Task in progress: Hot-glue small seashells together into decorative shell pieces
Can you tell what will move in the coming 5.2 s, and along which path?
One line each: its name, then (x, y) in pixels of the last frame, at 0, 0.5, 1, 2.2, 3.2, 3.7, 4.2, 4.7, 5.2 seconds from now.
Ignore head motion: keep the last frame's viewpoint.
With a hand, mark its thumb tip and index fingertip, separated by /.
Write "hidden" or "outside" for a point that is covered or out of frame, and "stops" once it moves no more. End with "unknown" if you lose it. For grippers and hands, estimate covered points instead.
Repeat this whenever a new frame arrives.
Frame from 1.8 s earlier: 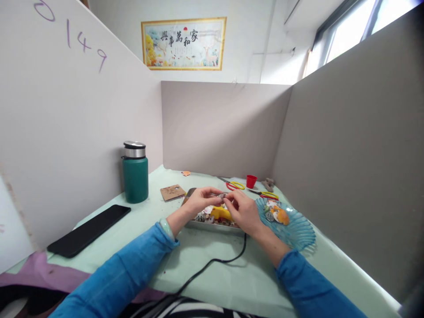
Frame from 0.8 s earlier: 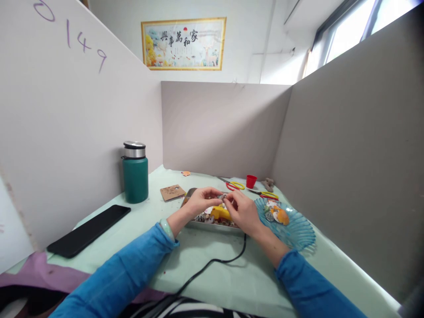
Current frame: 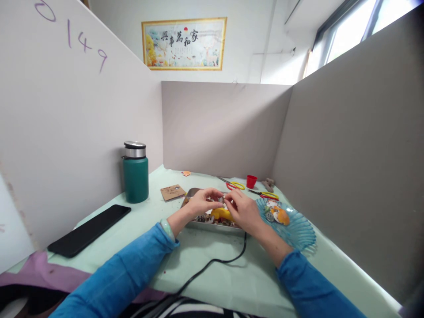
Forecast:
small gray-green seashell piece: (222, 199) (222, 200) (223, 200) (223, 199) (221, 196) (221, 195) (221, 197) (250, 192) hidden
right hand: (227, 201)/(226, 203) (227, 202)/(225, 203) (228, 200)/(227, 202) (228, 200)/(226, 201) (228, 199)/(226, 200) (223, 201)/(223, 198) (224, 201)/(222, 196) (250, 195)/(249, 197) (268, 214)/(270, 216)

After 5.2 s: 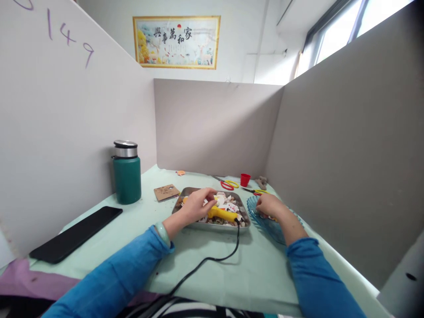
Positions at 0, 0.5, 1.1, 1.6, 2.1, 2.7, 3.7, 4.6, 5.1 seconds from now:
yellow hot glue gun: (221, 213) (221, 213) (221, 213) (221, 213) (221, 213) (217, 209) (224, 195) (231, 191) (230, 190)
left hand: (214, 201)/(217, 194) (214, 202)/(217, 196) (214, 201)/(217, 196) (210, 196)/(209, 195) (206, 193)/(203, 198) (203, 194)/(202, 197) (193, 207)/(197, 207) (213, 213)/(213, 210) (213, 205)/(211, 202)
right hand: (258, 210)/(261, 213) (258, 203)/(263, 206) (258, 208)/(261, 208) (261, 208)/(259, 207) (247, 191)/(249, 196) (222, 215)/(220, 209) (218, 204)/(220, 201) (222, 198)/(224, 196) (222, 199)/(223, 196)

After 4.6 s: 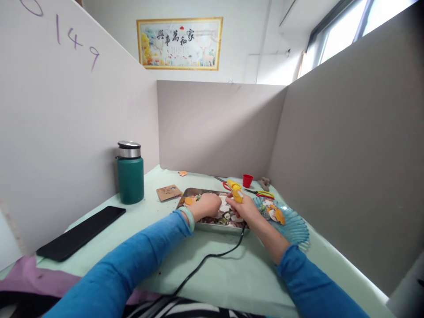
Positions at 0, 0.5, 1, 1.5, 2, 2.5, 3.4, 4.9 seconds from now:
left hand: (217, 213)/(217, 210) (218, 206)/(216, 203) (217, 211)/(219, 211) (202, 208)/(206, 209) (203, 213)/(205, 212) (221, 194)/(217, 193) (219, 198)/(217, 196) (225, 201)/(221, 199)

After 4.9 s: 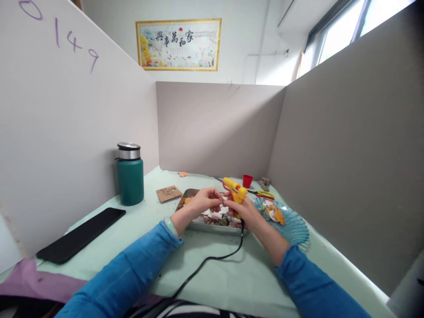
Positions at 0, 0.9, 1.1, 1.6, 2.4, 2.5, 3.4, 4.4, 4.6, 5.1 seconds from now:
yellow hot glue gun: (237, 190) (236, 190) (234, 191) (235, 190) (234, 192) (233, 193) (231, 196) stops
small gray-brown seashell: (223, 200) (222, 201) (222, 202) (215, 194) (209, 192) stops
left hand: (224, 202)/(221, 200) (224, 204)/(222, 204) (224, 207)/(222, 205) (217, 197)/(216, 195) (211, 193)/(210, 189) stops
right hand: (226, 201)/(225, 195) (225, 201)/(226, 195) (224, 201)/(225, 195) (227, 196)/(225, 199) (228, 198)/(229, 210) (227, 199)/(229, 211) (224, 202)/(230, 215) stops

